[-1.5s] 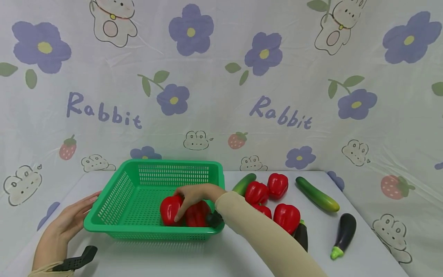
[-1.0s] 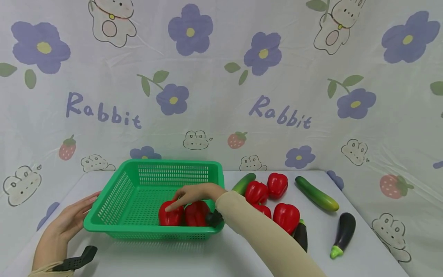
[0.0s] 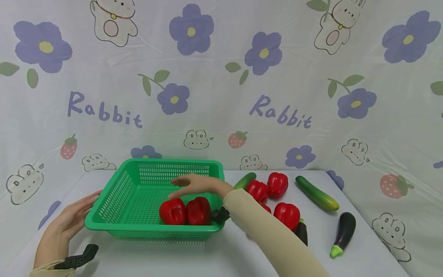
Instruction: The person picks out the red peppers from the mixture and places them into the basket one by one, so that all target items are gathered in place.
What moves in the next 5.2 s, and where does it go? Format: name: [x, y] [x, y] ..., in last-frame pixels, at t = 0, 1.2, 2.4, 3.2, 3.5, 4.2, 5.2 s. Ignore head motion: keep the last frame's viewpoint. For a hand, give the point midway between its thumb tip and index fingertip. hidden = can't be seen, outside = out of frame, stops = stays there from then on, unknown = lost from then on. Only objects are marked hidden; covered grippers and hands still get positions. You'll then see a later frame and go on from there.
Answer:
right hand: [179, 185] [205, 165] [239, 162] [261, 164] [266, 166] [275, 174] [278, 177]

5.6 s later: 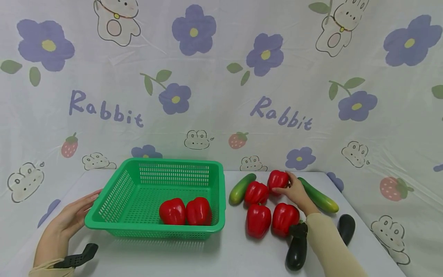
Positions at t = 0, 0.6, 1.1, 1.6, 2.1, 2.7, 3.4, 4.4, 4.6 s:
red bell pepper: [278, 182] [276, 172] [269, 165] [255, 159] [239, 155] [222, 157] [204, 159] [183, 172] [178, 176]
right hand: [279, 176] [278, 166] [271, 160] [259, 155] [244, 152] [228, 152] [212, 155] [192, 165] [187, 169]

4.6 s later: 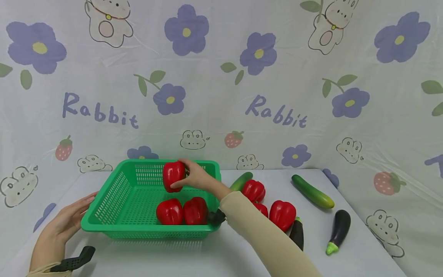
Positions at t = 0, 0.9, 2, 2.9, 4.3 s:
red bell pepper: [174, 176] [154, 187] [141, 204] [141, 207] [144, 213]
right hand: [183, 169] [166, 180] [154, 195] stops

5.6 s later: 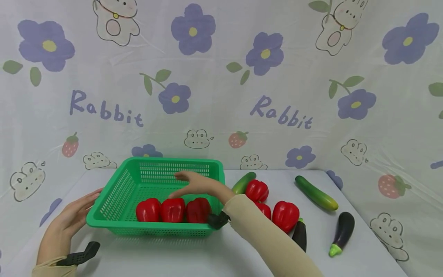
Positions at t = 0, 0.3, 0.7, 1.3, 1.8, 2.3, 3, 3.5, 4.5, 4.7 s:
right hand: [180, 181] [186, 179] [197, 175] [216, 174] [231, 175] [245, 175] [256, 179] [257, 181] [258, 181] [258, 177]

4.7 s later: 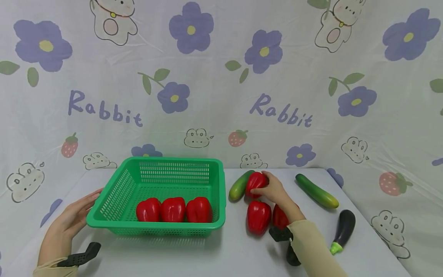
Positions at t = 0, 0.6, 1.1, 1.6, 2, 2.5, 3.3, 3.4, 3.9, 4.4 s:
red bell pepper: [258, 185] [250, 174] [241, 167] [231, 163] [221, 162] [211, 163] [199, 169] [198, 171] [196, 177] [198, 183]
right hand: [258, 176] [252, 167] [244, 162] [234, 158] [226, 157] [216, 157] [203, 163] [203, 164] [202, 170] [202, 175]

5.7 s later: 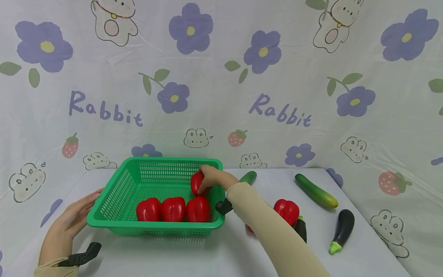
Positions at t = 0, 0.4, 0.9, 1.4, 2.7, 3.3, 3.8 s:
right hand: [204, 176] [204, 178] [205, 179] [204, 177] [218, 175] [238, 176] [256, 180]

